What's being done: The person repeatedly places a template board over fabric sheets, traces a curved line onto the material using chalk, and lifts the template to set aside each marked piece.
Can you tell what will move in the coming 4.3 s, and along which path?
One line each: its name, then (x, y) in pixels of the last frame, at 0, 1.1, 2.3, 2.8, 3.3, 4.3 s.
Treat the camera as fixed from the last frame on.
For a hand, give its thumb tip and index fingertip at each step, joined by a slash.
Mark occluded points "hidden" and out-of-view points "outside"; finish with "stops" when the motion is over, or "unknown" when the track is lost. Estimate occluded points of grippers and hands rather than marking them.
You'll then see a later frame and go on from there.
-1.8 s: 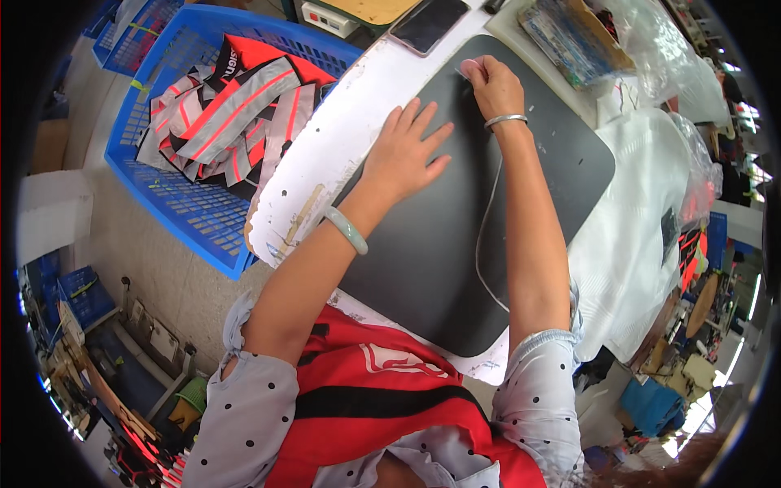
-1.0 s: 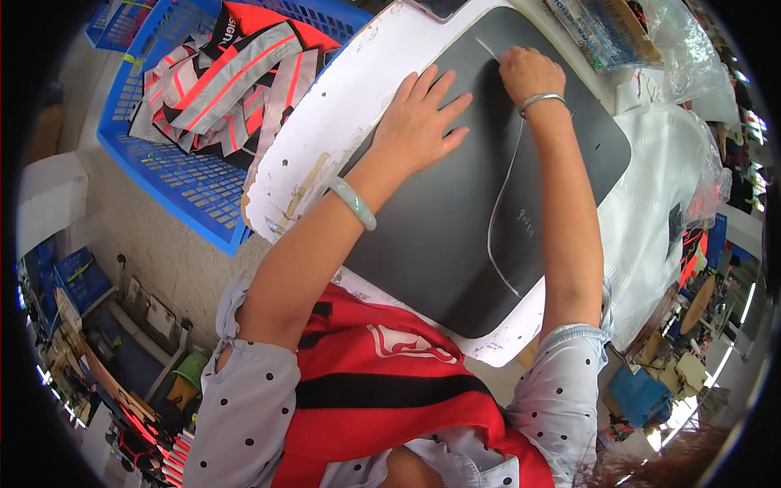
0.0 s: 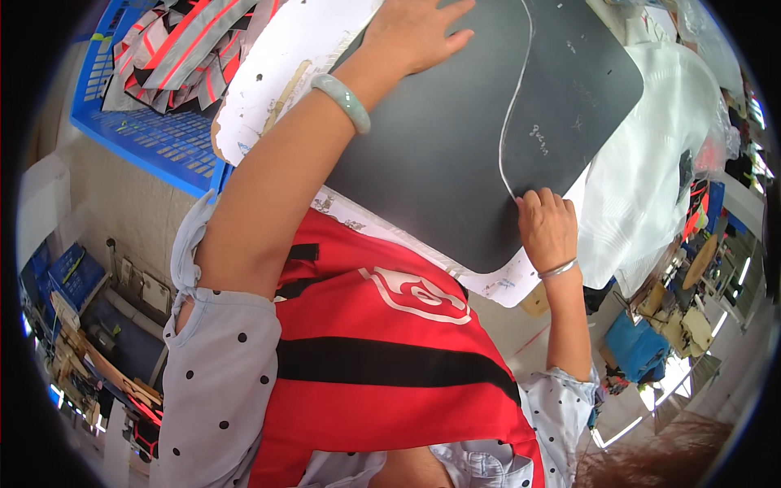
dark gray template board: (482, 104) (473, 101) hidden hidden hidden (459, 61)
pink tailor's chalk: (519, 201) hidden (564, 214) stops
white patterned fabric sheet: hidden hidden (475, 91) (536, 99) (630, 171) (648, 162)
left hand: (466, 34)/(466, 0) (421, 1)/outside unknown
right hand: (523, 200)/(532, 208) (550, 181)/(570, 176) (430, 177)/(434, 177) (603, 133)/(594, 125) (623, 252)/(617, 246) (630, 276)/(628, 276)

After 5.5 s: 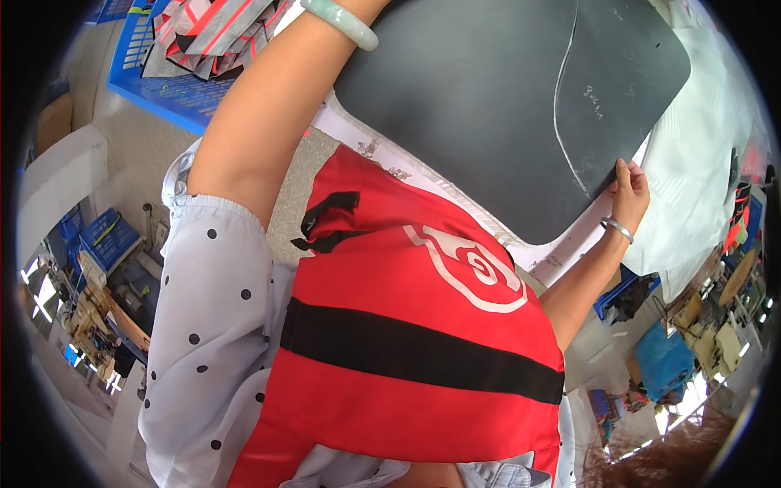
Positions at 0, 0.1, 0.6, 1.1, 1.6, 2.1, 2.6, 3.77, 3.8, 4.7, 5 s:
dark gray template board: (512, 85) (513, 84) (516, 85) (536, 74) (546, 73) (545, 73) (539, 66) (522, 84) (522, 84) (528, 67) (528, 67)
right hand: (620, 159)/(621, 160) (621, 158)/(622, 160) (621, 159)/(622, 160) (625, 163)/(625, 165) (628, 164)/(628, 168) (625, 166)/(627, 168) (616, 164)/(618, 168) (613, 167)/(620, 169) (613, 173)/(621, 174) (617, 187)/(627, 188) (613, 192)/(629, 185)

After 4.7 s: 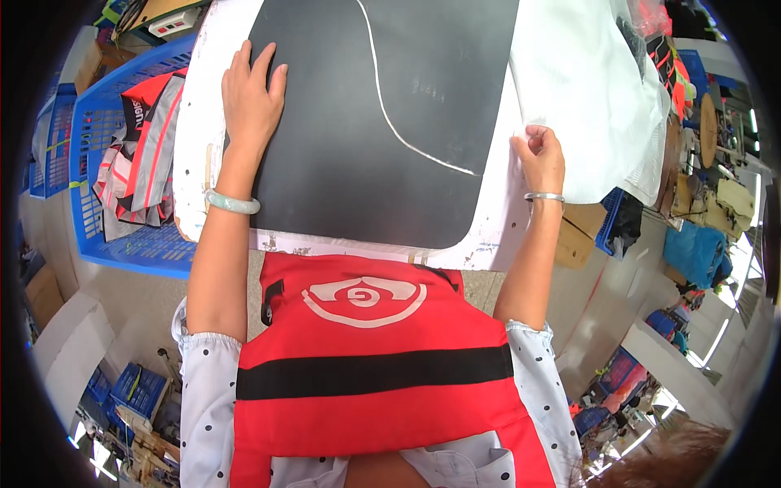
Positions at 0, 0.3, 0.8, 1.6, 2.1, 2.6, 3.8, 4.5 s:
pink tailor's chalk: hidden hidden (517, 169) outside outside outside outside outside
left hand: (283, 67)/(270, 45) (286, 69)/(271, 47) (284, 69)/(271, 47) (304, 76)/(291, 46) (308, 77)/(294, 49) (308, 75)/(294, 46) (315, 76)/(298, 45) unknown
right hand: (516, 141)/(530, 135) (515, 148)/(527, 132) (502, 167)/(521, 151) outside outside outside outside outside

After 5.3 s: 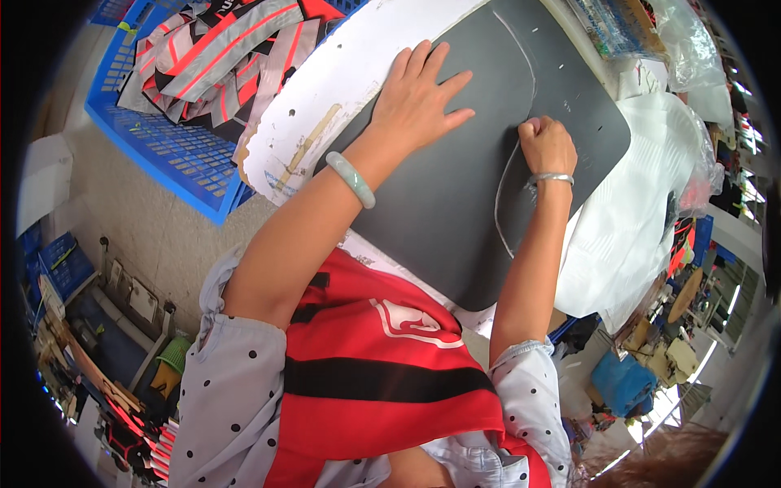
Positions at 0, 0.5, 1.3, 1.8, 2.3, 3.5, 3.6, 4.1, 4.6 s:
dark gray template board: (482, 146) (482, 146) (482, 146) (482, 146) (481, 142) (458, 141) stops
pink tailor's chalk: (528, 127) (504, 197) (525, 264) (533, 277) hidden hidden (540, 275) stops
left hand: (467, 109)/(468, 72) (468, 104)/(467, 65) (466, 109)/(466, 68) (445, 107)/(455, 67) (429, 102)/(435, 65) (439, 77)/(438, 45) (444, 81)/(444, 46) (357, 223)/(388, 176) (350, 223)/(381, 178)
right hand: (531, 126)/(535, 132) (508, 196)/(514, 207) (526, 264)/(533, 271) (534, 275)/(541, 280) (544, 224)/(563, 222) (535, 226)/(561, 219) (484, 261)/(507, 243) (455, 295)/(461, 280) (459, 295)/(467, 281)

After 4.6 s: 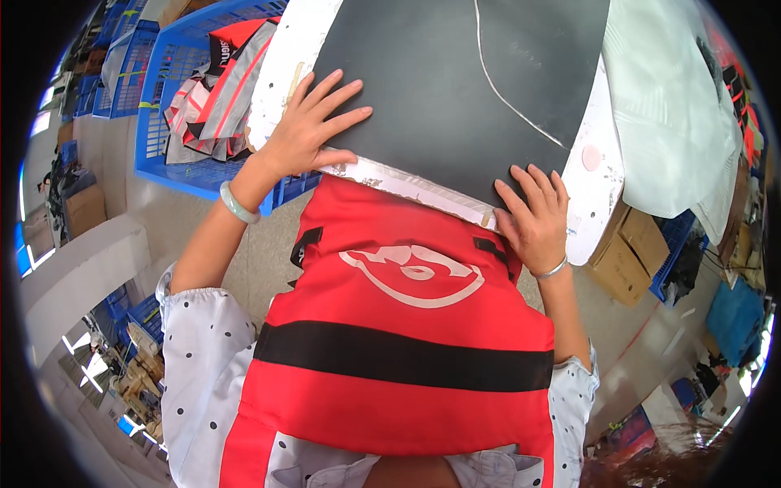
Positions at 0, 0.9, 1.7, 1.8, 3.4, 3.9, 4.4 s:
dark gray template board: (458, 73) (458, 73) (466, 55) (467, 54) hidden hidden hidden
white patterned fabric sheet: hidden hidden hidden hidden (458, 61) (456, 58) (657, 59)
left hand: (355, 159)/(365, 107) (348, 176)/(362, 118) (351, 19)/(349, 7) (352, 18)/(350, 6) unknown
right hand: (506, 210)/(504, 186) (495, 216)/(499, 181) (563, 118)/(583, 101) (563, 119)/(584, 102) (434, 136)/(441, 129) (501, 34)/(502, 35) (700, 163)/(691, 153)

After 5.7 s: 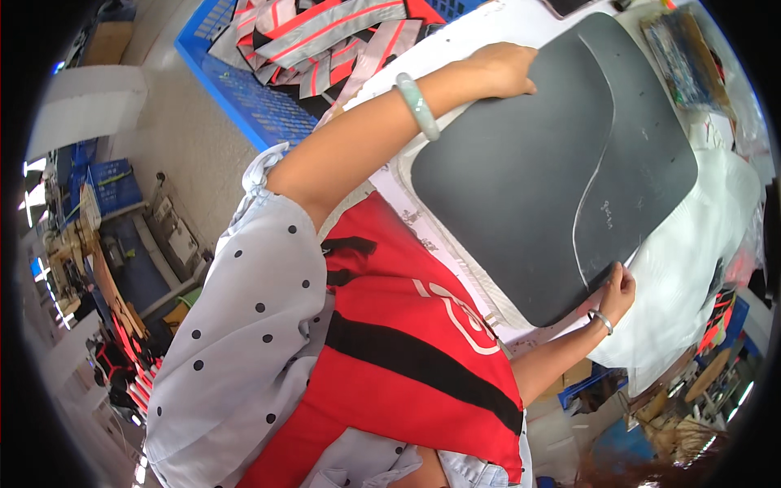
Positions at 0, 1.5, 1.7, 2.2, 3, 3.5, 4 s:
dark gray template board: (555, 171) (566, 170) (562, 170) (566, 168) (556, 182) (543, 191) (540, 193)
left hand: (534, 91)/(531, 56) (529, 97)/(533, 68) (525, 97)/(536, 68) (523, 98)/(532, 81) (519, 103)/(531, 79) (407, 197)/(463, 164) (415, 198)/(459, 158)
right hand: (619, 264)/(619, 268) (607, 274)/(612, 278) (603, 276)/(608, 281) (598, 276)/(602, 283) (591, 276)/(608, 274) (494, 296)/(526, 270) (493, 296)/(526, 269)

